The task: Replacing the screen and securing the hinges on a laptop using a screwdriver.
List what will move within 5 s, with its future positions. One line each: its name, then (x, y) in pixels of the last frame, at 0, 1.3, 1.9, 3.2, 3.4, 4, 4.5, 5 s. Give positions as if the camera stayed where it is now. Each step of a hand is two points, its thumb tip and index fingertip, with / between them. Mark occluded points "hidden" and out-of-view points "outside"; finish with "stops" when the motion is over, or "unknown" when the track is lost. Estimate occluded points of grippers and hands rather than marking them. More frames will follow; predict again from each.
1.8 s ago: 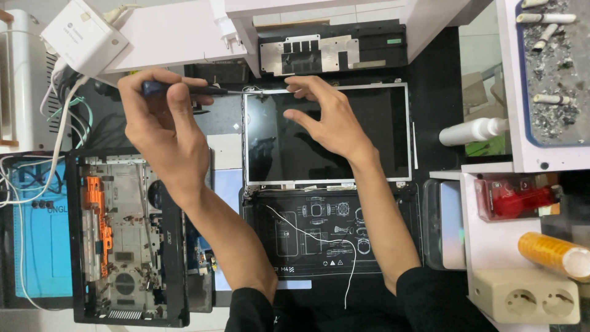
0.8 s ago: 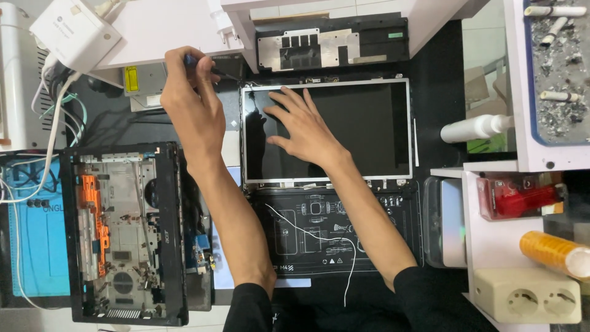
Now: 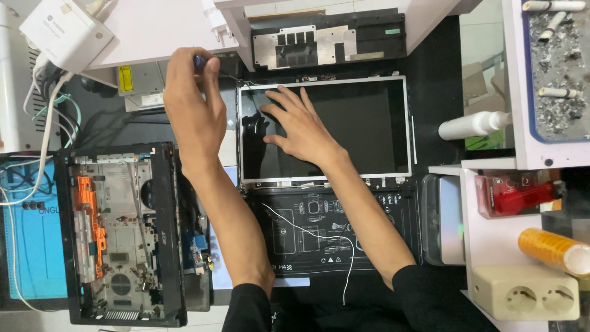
left hand: (211, 56)/(207, 58) (204, 77)/(203, 52) (212, 79)/(215, 52) (212, 71)/(220, 53) (211, 67)/(205, 62) (217, 68)/(216, 59) (216, 66)/(220, 59) (222, 69)/(228, 55)
right hand: (267, 143)/(263, 109) (264, 154)/(266, 99) stops

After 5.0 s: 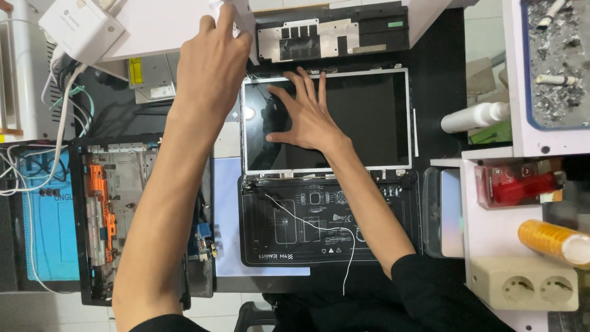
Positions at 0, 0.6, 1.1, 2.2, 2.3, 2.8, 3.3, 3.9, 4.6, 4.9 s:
screwdriver with dark blue handle: hidden hidden hidden hidden hidden (223, 136) (235, 163) (239, 169) stops
left hand: (228, 57)/(234, 42) (220, 59)/(216, 51) (220, 61)/(217, 54) (221, 60)/(219, 61) (209, 63)/(206, 67) (214, 154)/(217, 156) (238, 183)/(237, 185) (243, 188)/(241, 191) (245, 195)/(239, 186) (247, 198)/(240, 186)
right hand: (268, 145)/(270, 89) (269, 144)/(271, 89) (268, 146)/(272, 90) (269, 145)/(271, 91) (268, 146)/(270, 91) (266, 145)/(266, 92) (250, 158)/(241, 135) (248, 160)/(241, 141) (242, 167)/(249, 150) (243, 168)/(241, 147)

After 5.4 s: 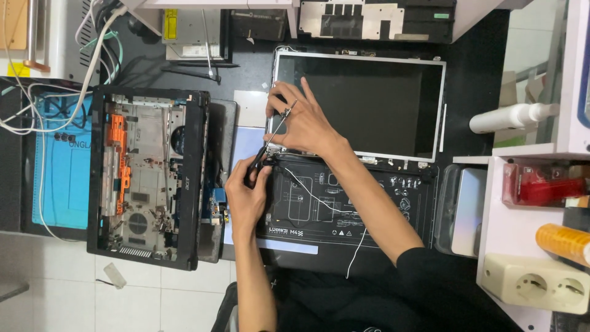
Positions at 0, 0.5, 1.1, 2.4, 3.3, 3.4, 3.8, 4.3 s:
right hand: (267, 143)/(272, 117) (274, 149)/(274, 118) (274, 151)/(273, 118) (278, 156)/(278, 127) (280, 154)/(274, 144) stops

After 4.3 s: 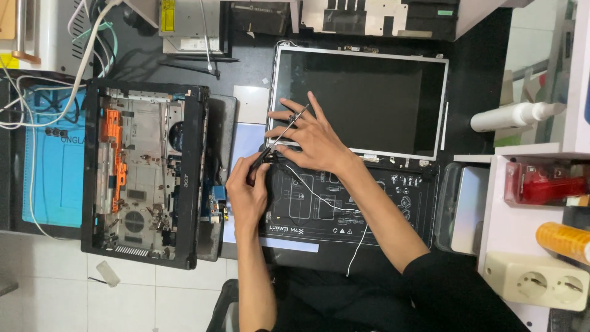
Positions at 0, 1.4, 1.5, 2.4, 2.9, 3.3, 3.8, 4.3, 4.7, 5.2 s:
screwdriver with dark blue handle: (275, 143) (276, 146) (276, 145) (276, 146) (276, 146) (275, 147) (276, 150) (277, 151) (285, 186) (306, 198)
left hand: (267, 164)/(262, 154) (266, 164)/(262, 155) (267, 165)/(262, 154) (267, 166)/(262, 156) (267, 165)/(263, 156) (267, 165)/(262, 158) (267, 166)/(262, 157) (266, 166)/(263, 158) (276, 174)/(269, 170) (286, 198)/(295, 170)
right hand: (277, 151)/(268, 138) (277, 153)/(269, 138) (277, 153)/(270, 138) (278, 151)/(270, 122) (278, 150)/(270, 125) (278, 152)/(272, 120) stops

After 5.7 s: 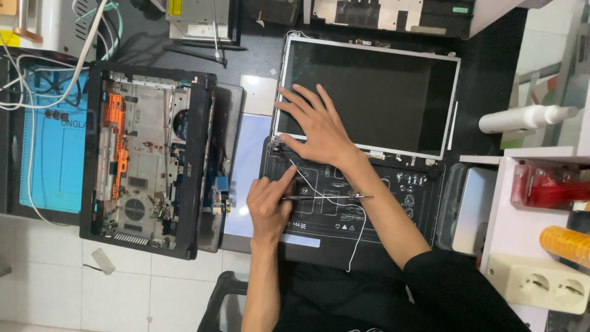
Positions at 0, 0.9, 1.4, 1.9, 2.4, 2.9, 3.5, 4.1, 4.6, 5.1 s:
screwdriver with dark blue handle: (309, 197) (303, 197) (297, 182) (303, 177) (307, 177) (308, 177) (307, 178) (292, 168) stops
left hand: (289, 188)/(294, 166) (283, 180)/(279, 174) (283, 175)/(271, 167) (282, 173)/(283, 153) (287, 164)/(284, 156) (290, 168)/(286, 156) (286, 173)/(283, 156) (273, 161)/(270, 147) (266, 170)/(273, 147) (273, 165)/(274, 146)
right hand: (282, 140)/(277, 106) (282, 140)/(277, 106) (283, 146)/(277, 107) (282, 148)/(276, 108) (282, 149)/(276, 107) (279, 146)/(276, 107) (280, 148)/(276, 108) (280, 147)/(275, 108) (279, 147)/(276, 116) (280, 147)/(275, 120)

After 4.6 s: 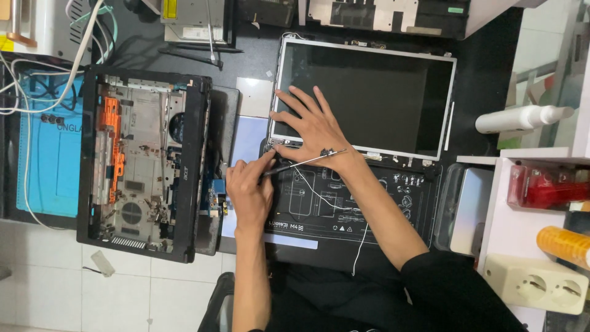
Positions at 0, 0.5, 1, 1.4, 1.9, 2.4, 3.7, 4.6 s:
screwdriver with dark blue handle: (288, 167) (291, 167) (285, 163) (286, 159) (282, 161) (273, 157) (262, 166) (269, 147)
left hand: (265, 173)/(271, 150) (271, 167)/(272, 148) (265, 170)/(271, 146) (264, 168)/(271, 145) (268, 168)/(270, 147) (261, 167)/(262, 150) (247, 177)/(246, 165) (245, 160)/(244, 151)
right hand: (277, 150)/(273, 119) (278, 150)/(273, 122) (278, 149)/(273, 120) (280, 149)/(272, 120) (278, 153)/(271, 121) (329, 153)/(319, 130) (320, 145)/(317, 137) (340, 111)/(343, 105)

